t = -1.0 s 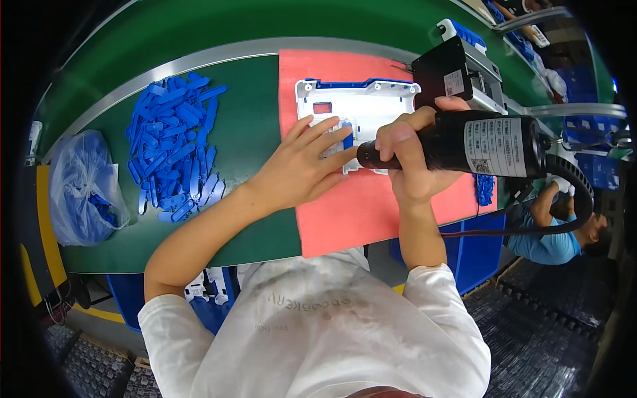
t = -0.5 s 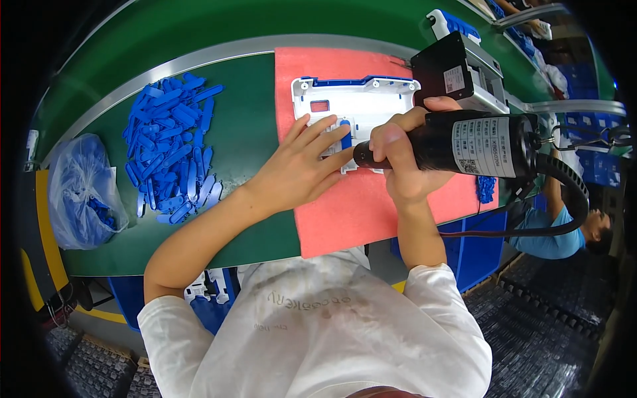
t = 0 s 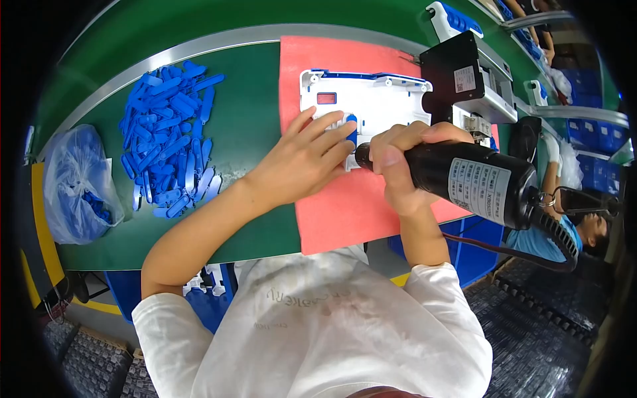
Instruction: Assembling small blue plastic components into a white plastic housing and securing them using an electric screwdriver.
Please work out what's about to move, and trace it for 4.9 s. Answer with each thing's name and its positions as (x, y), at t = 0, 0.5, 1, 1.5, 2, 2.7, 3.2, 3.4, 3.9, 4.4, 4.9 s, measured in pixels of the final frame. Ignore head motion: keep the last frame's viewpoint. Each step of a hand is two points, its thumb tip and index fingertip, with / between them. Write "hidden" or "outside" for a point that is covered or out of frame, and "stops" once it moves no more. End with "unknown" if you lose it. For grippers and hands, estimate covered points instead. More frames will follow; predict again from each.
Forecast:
black electric screwdriver: (450, 174) (546, 215) (529, 174) (524, 115) stops
white plastic housing with blue trim: (364, 114) (350, 105) (314, 15) outside outside stops
white plastic housing with blue trim: (454, 22) (454, 22) (454, 22) (454, 22) outside outside outside (338, 51) (331, 118) (334, 137) (337, 140)
small blue plastic button: hidden hidden hidden hidden hidden hidden hidden (450, 175) (340, 120) (328, 140) (319, 158)
flat blue plastic strip: hidden hidden hidden hidden hidden hidden hidden hidden hidden (214, 185) (221, 202)
left hand: (339, 170)/(346, 148) (339, 165)/(339, 146) (327, 3)/(315, 17) outside (401, 15)/outside (393, 2)/outside outside (251, 13)/(295, 17) (328, 150)/(322, 126) (231, 215)/(222, 191) (219, 215)/(209, 194)
right hand: (378, 147)/(419, 125) (529, 185)/(556, 155) (467, 160)/(494, 141) (469, 176)/(481, 169) (476, 176)/(481, 171) (476, 154)/(476, 151) (458, 176)/(459, 166) (444, 179)/(443, 165) (344, 129)/(341, 112) (326, 137)/(319, 133) (324, 138)/(317, 129)

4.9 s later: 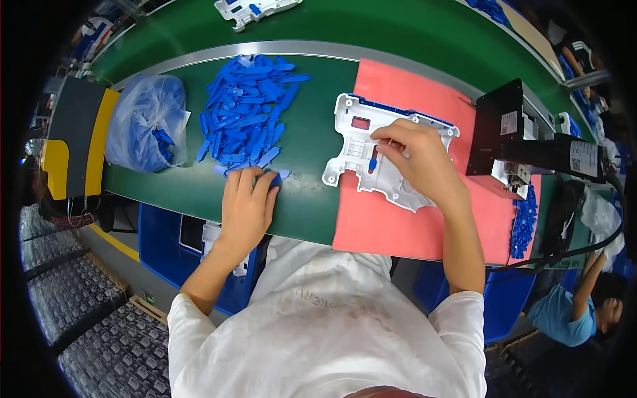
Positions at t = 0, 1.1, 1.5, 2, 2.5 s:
black electric screwdriver: (555, 156) (555, 156) (555, 156) (555, 156) (573, 220)
white plastic housing with blue trim: (390, 151) (396, 153) (392, 153) (386, 151) (402, 146)
flat blue plastic strip: (278, 178) (376, 162) (373, 164) (370, 159) (370, 157)
left hand: (272, 189)/(270, 168) (356, 198)/(371, 168) (350, 198)/(368, 171) (348, 192)/(368, 169) (349, 186)/(370, 167)
right hand: (381, 149)/(377, 140) (375, 156)/(376, 147) (376, 158)/(376, 149) (400, 157)/(402, 145) (550, 181)/(586, 184)

